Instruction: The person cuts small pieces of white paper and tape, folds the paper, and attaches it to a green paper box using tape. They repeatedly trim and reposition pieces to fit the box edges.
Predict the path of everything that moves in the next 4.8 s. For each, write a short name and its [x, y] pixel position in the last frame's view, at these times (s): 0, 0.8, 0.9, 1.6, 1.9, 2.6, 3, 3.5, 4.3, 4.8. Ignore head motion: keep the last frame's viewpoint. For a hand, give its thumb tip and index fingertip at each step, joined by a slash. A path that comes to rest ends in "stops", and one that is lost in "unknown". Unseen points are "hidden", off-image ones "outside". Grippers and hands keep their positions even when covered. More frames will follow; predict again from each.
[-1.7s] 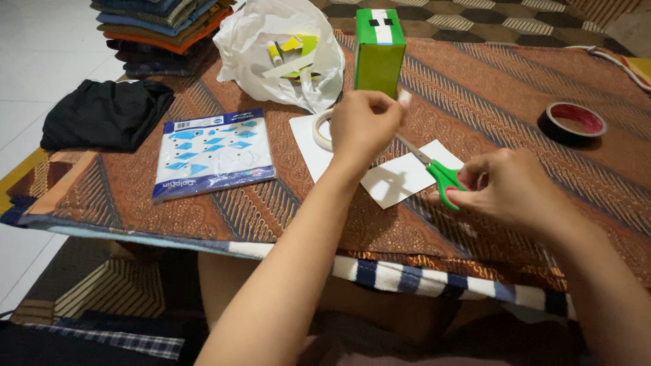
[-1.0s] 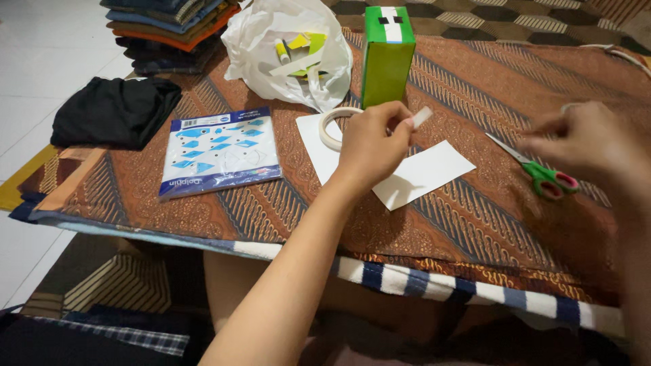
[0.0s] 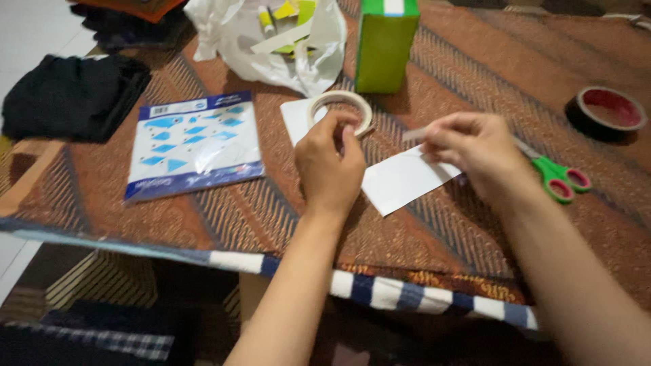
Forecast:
white tape roll: [339, 114] [339, 114] [339, 114] [339, 114] [339, 114] [339, 114] [339, 114] [339, 114] [390, 115] [401, 125]
small piece of white tape: [414, 134] [405, 152] [404, 154] [403, 155] [403, 156] [407, 155] [404, 157] hidden hidden hidden
left hand: [345, 129]/[350, 121] [392, 174]/[392, 169] [390, 174]/[391, 172] [389, 173]/[389, 168] [388, 174]/[390, 169] [389, 181]/[399, 163] [387, 186]/[391, 174] [394, 172]/[392, 173] [391, 131]/[382, 125] [418, 131]/[421, 124]
right hand: [432, 133]/[425, 135] [421, 147]/[420, 146] [419, 149]/[418, 147] [418, 150]/[418, 149] [419, 149]/[420, 149] [417, 150]/[419, 150] [417, 156]/[426, 155] [420, 156]/[456, 150] [407, 129]/[407, 111] [447, 122]/[448, 121]

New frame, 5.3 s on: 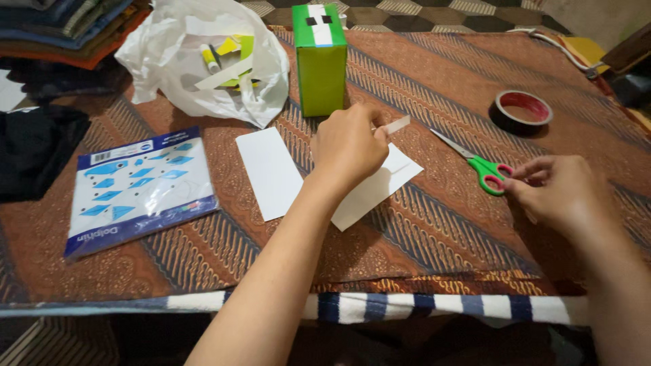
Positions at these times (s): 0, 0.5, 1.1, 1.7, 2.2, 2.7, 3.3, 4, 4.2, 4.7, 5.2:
green-handled scissors: [479, 164] [454, 143] [429, 147] [427, 149] [441, 143] [436, 148] [477, 145] [461, 150] [480, 159] hidden hidden
white tape roll: hidden hidden hidden hidden hidden [306, 108] [411, 104] [404, 102] stops
small piece of white tape: [398, 124] [403, 106] [419, 103] [412, 113] [432, 110] [423, 112] [469, 105] [376, 68] [359, 92] [386, 160] [385, 177]
left hand: [382, 132]/[380, 129] [387, 115]/[387, 122] [400, 113]/[402, 120] [401, 111]/[398, 121] [358, 111]/[363, 96] [319, 102]/[324, 100] [408, 113]/[418, 80] [383, 77]/[386, 86] [363, 100]/[375, 101] [380, 158]/[386, 174] [340, 173]/[342, 163]
right hand: [506, 186]/[516, 182] [466, 167]/[456, 177] [423, 166]/[426, 185] [419, 177]/[437, 196] [432, 164]/[455, 186] [436, 172]/[450, 185] [470, 167]/[486, 188] [471, 177]/[487, 177] [491, 181]/[508, 174] [398, 151]/[393, 145] [414, 161]/[412, 158]

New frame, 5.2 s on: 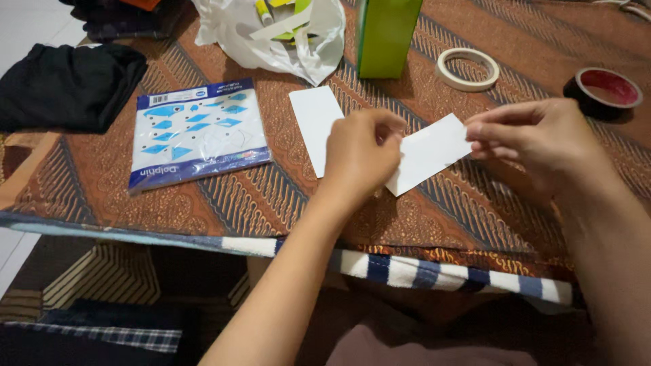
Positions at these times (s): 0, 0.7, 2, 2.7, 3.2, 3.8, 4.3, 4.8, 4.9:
white and lime-green paper strip: [423, 154] [431, 146] [435, 141] [419, 160] [452, 145] [450, 148] [446, 149] stops
small piece of white tape: [445, 144] [438, 168] hidden hidden hidden hidden hidden hidden hidden
left hand: [398, 136]/[400, 125] [413, 177]/[427, 172] [422, 181]/[429, 176] [393, 174]/[369, 147] [410, 112]/[405, 114] [424, 98]/[424, 94] [413, 99]/[411, 97] stops
right hand: [479, 130]/[475, 128] [453, 158]/[454, 155] [449, 166]/[469, 136] [430, 166]/[432, 141] [431, 119]/[431, 124] [437, 92]/[436, 83] [422, 90]/[421, 88] [425, 91]/[423, 98] [424, 90]/[422, 100]

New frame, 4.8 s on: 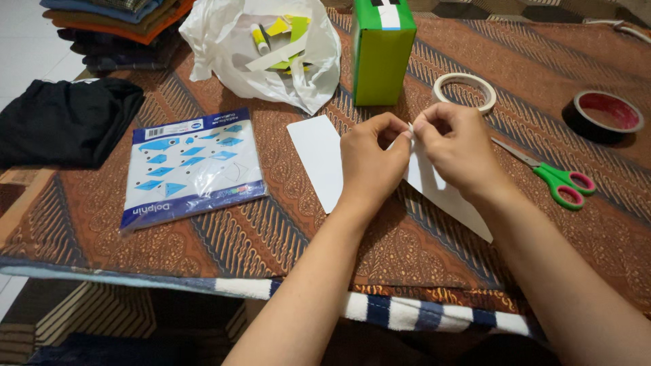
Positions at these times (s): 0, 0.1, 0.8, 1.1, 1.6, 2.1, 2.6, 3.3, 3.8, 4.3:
white and lime-green paper strip: [440, 185] [440, 185] [438, 184] [438, 179] [434, 178] [405, 156] [406, 152] [442, 167] [424, 168] [406, 186]
left hand: [406, 133]/[405, 132] [406, 133]/[406, 134] [401, 131]/[400, 132] [395, 129]/[394, 130] [397, 129]/[394, 131] [375, 129]/[375, 126] [378, 118]/[376, 121] [405, 125]/[396, 123] [411, 134]/[404, 136] [408, 131]/[407, 129]
right hand: [419, 123]/[417, 130] [418, 122]/[416, 132] [411, 126]/[410, 130] [425, 120]/[421, 129] [413, 120]/[412, 125] [319, 71]/[318, 78] [319, 74]/[310, 64] [443, 119]/[451, 104] [462, 125]/[479, 101] [411, 127]/[409, 117]

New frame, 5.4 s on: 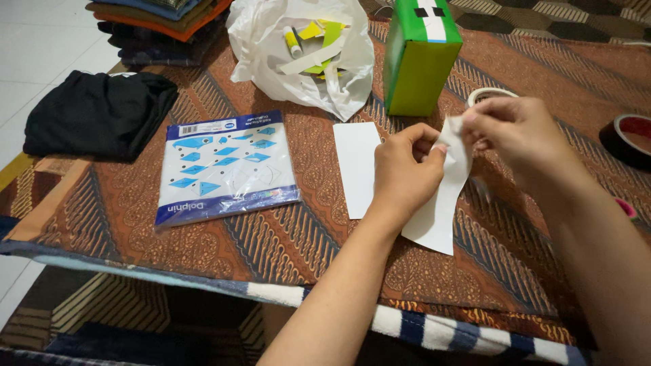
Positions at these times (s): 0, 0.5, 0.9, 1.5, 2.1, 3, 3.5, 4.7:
white and lime-green paper strip: [442, 190] [454, 186] [453, 188] [444, 135] [421, 138] [422, 140] [389, 133] [433, 125]
left hand: [443, 145]/[442, 144] [427, 136]/[421, 132] [424, 137]/[416, 132] [431, 127]/[423, 119] [430, 130]/[420, 128] [417, 130]/[409, 127] [378, 126]/[374, 121] [426, 130]/[430, 136]
right hand: [465, 117]/[459, 123] [347, 50]/[343, 60] [332, 54]/[327, 41] [478, 147]/[477, 119] [446, 134]/[445, 123] [461, 112]/[458, 119] [363, 44]/[356, 57] [470, 119]/[459, 92]

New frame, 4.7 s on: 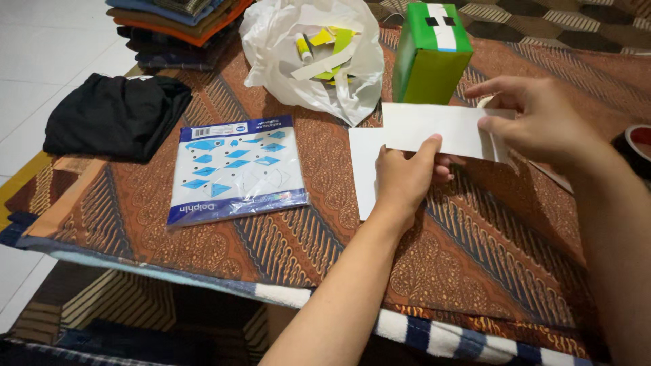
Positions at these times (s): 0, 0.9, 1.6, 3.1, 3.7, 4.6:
white and lime-green paper strip: [444, 130] [416, 125] [425, 121] [405, 128] [532, 138] [610, 161]
green paper box: [431, 59] [431, 59] [431, 59] [431, 59] [435, 49] [474, 94]
left hand: [437, 135]/[441, 141] [436, 137]/[432, 139] [437, 139]/[432, 143] [416, 137]/[420, 134] [448, 80]/[392, 46] [411, 80]/[441, 85]
right hand: [481, 125]/[471, 98] [452, 139]/[452, 136] [468, 137]/[460, 141] [444, 170]/[421, 111] [554, 143]/[546, 142] [632, 175]/[614, 175]

